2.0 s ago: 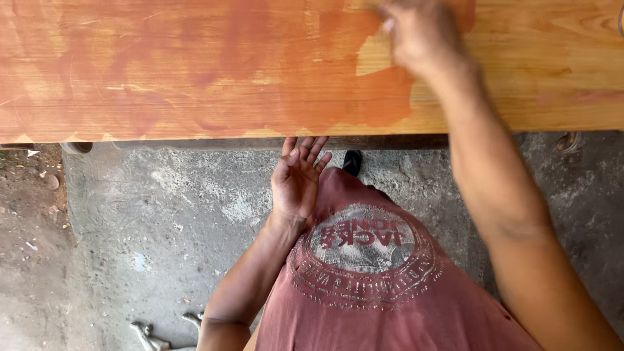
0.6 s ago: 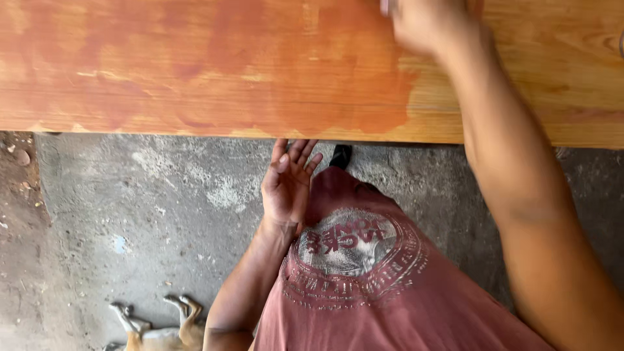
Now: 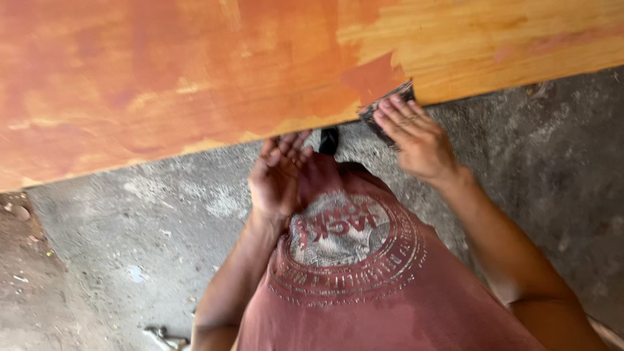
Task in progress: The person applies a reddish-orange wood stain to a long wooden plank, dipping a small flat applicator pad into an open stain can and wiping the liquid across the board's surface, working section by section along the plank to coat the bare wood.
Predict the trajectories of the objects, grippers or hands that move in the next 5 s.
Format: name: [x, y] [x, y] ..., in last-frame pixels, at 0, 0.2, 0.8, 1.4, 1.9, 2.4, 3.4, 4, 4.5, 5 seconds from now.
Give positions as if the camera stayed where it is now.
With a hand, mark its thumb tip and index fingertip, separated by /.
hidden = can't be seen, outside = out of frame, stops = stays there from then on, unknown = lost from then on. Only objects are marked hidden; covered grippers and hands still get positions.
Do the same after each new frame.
flat dark metal scraper applicator: [384, 110] [442, 75] [358, 81] [466, 46] outside outside outside outside [383, 47] [365, 113]
left hand: [276, 152]/[286, 129] [272, 153]/[284, 125] [268, 154]/[279, 127] [277, 148]/[292, 122] [281, 145]/[290, 119] [287, 145]/[295, 121] [282, 147]/[294, 122] [284, 146]/[298, 120] [296, 150]/[304, 122] [272, 150]/[279, 123]
right hand: [398, 115]/[373, 107] [466, 83]/[450, 77] [368, 104]/[365, 85] [439, 76]/[439, 76] outside outside [484, 5]/outside [403, 8]/[399, 11] outside [375, 116]/[352, 117]

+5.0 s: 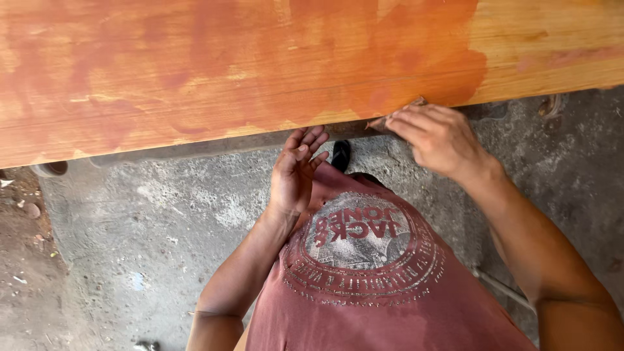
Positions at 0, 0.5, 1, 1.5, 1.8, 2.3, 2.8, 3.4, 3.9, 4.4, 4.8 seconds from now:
flat dark metal scraper applicator: [395, 117] [389, 110] [522, 66] outside outside outside outside outside outside outside [470, 26]
left hand: [302, 148]/[308, 125] [299, 158]/[305, 137] [339, 143]/[340, 123] [365, 140]/[359, 120] [330, 134]/[323, 115] [324, 126]/[324, 108] [331, 126]/[329, 108] [367, 131]/[358, 113] [416, 126]/[398, 103] [408, 127]/[394, 106] [406, 126]/[401, 103]
right hand: [404, 120]/[382, 120] [408, 121]/[398, 113] [525, 75]/[530, 63] outside outside outside outside outside outside outside [501, 17]/[479, 22]

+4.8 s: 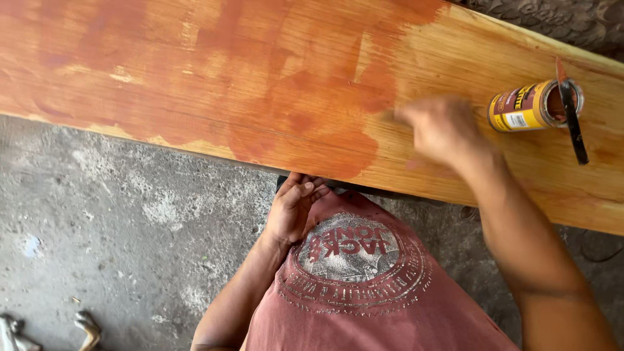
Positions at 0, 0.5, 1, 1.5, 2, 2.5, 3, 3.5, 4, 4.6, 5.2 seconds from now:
flat dark metal scraper applicator: [392, 116] [370, 136] [404, 111] [412, 51] [358, 62] [330, 92] [376, 112] [394, 195] [425, 176] [355, 198] [364, 170]
left hand: [308, 185]/[315, 162] [307, 193]/[319, 168] [306, 191]/[318, 171] [305, 189]/[316, 173] [303, 189]/[315, 174] [302, 186]/[314, 172] [291, 189]/[305, 173] [282, 188]/[298, 172] [294, 192]/[311, 178] [322, 219]/[326, 190] [345, 176]/[342, 175]
right hand: [418, 118]/[400, 115] [388, 142]/[370, 134] [420, 118]/[400, 96] [409, 68]/[399, 60] [371, 64]/[360, 50] [353, 96]/[340, 93] [396, 121]/[386, 110] [395, 201]/[383, 196] [441, 197]/[432, 185] [373, 213]/[369, 203] [486, 134]/[573, 102]

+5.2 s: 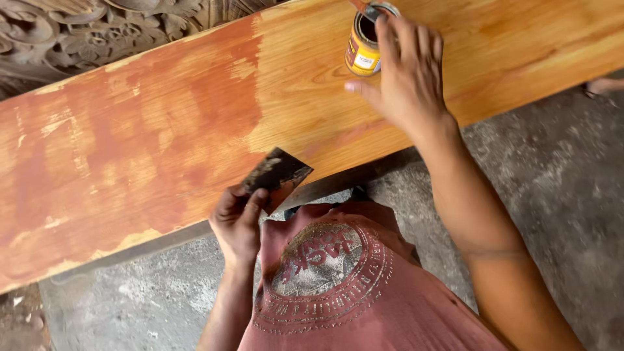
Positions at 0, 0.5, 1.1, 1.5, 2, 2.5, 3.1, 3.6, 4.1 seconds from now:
flat dark metal scraper applicator: [275, 179] [322, 161] [391, 69] [398, 38] [416, 27] [440, 15] [455, 20] [423, 31] [385, 58]
narrow black-handled knife: [371, 13] [435, 27] [575, 1] outside [515, 12] outside [531, 12] [524, 30] [487, 21]
open yellow and brown stain can: [369, 43] [428, 46] [495, 17] stops
left hand: [261, 194]/[257, 195] [311, 180]/[308, 168] [373, 83]/[373, 78] [378, 55]/[382, 49] [397, 40]/[401, 38] [424, 22]/[425, 23] [429, 33]/[431, 34] [401, 48]/[402, 45] [363, 73]/[366, 73]
right hand: [350, 88]/[381, 19] [413, 80]/[421, 9] [575, 4]/[559, 0] [491, 20]/[500, 17] [521, 5]/[525, 7] outside [526, 36]/[527, 18] [525, 54]/[524, 35] [455, 74]/outside

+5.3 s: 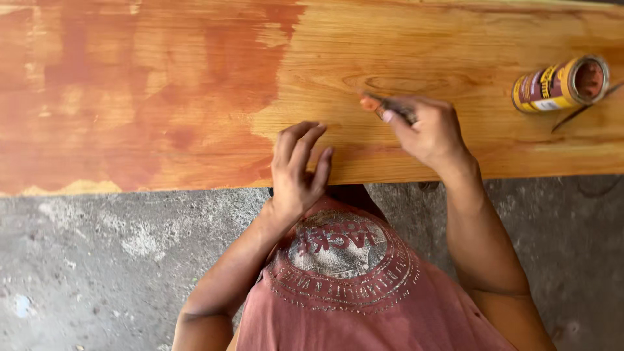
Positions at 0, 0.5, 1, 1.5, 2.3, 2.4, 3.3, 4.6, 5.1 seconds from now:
flat dark metal scraper applicator: [386, 106] [388, 36] [353, 62] outside [381, 0] outside [402, 18] outside outside
left hand: [328, 147]/[321, 126] [344, 180]/[344, 163] [352, 182]/[352, 166] [352, 181]/[352, 163] [348, 180]/[348, 161] stops
right hand: [391, 116]/[386, 103] [401, 52]/[387, 36] [380, 64]/[358, 57] outside [396, 14]/[377, 8] [392, 6]/outside [410, 24]/[402, 3] outside outside

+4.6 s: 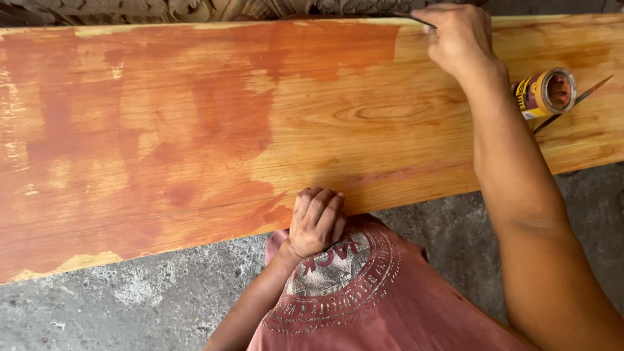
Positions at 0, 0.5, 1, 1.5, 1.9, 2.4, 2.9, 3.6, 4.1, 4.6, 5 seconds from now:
flat dark metal scraper applicator: [417, 20] [440, 18] [435, 36] [406, 31] [379, 27] [461, 23] [482, 28] [380, 195] [385, 214] [380, 174] [401, 175]
narrow black-handled knife: [573, 102] [573, 102] [573, 102] [573, 102] [573, 102] [573, 102] [573, 102] [573, 102] [573, 102] [527, 103] [604, 91]
left hand: [340, 209]/[341, 193] [342, 209]/[343, 193] [339, 208]/[340, 193] [339, 210]/[340, 193] [336, 209]/[340, 192] [338, 210]/[341, 192] [338, 211]/[341, 193] [354, 216]/[346, 192] [358, 216]/[368, 205] [365, 182]/[362, 181] [390, 185]/[384, 179]
right hand: [434, 25]/[414, 12] [440, 21]/[439, 14] [438, 51]/[430, 37] [402, 34]/[401, 34] [389, 50]/[383, 46] [481, 31]/[465, 24] [484, 45]/[481, 37] [395, 199]/[385, 190] [397, 211]/[402, 202] [508, 118]/[519, 115] outside/[622, 81]

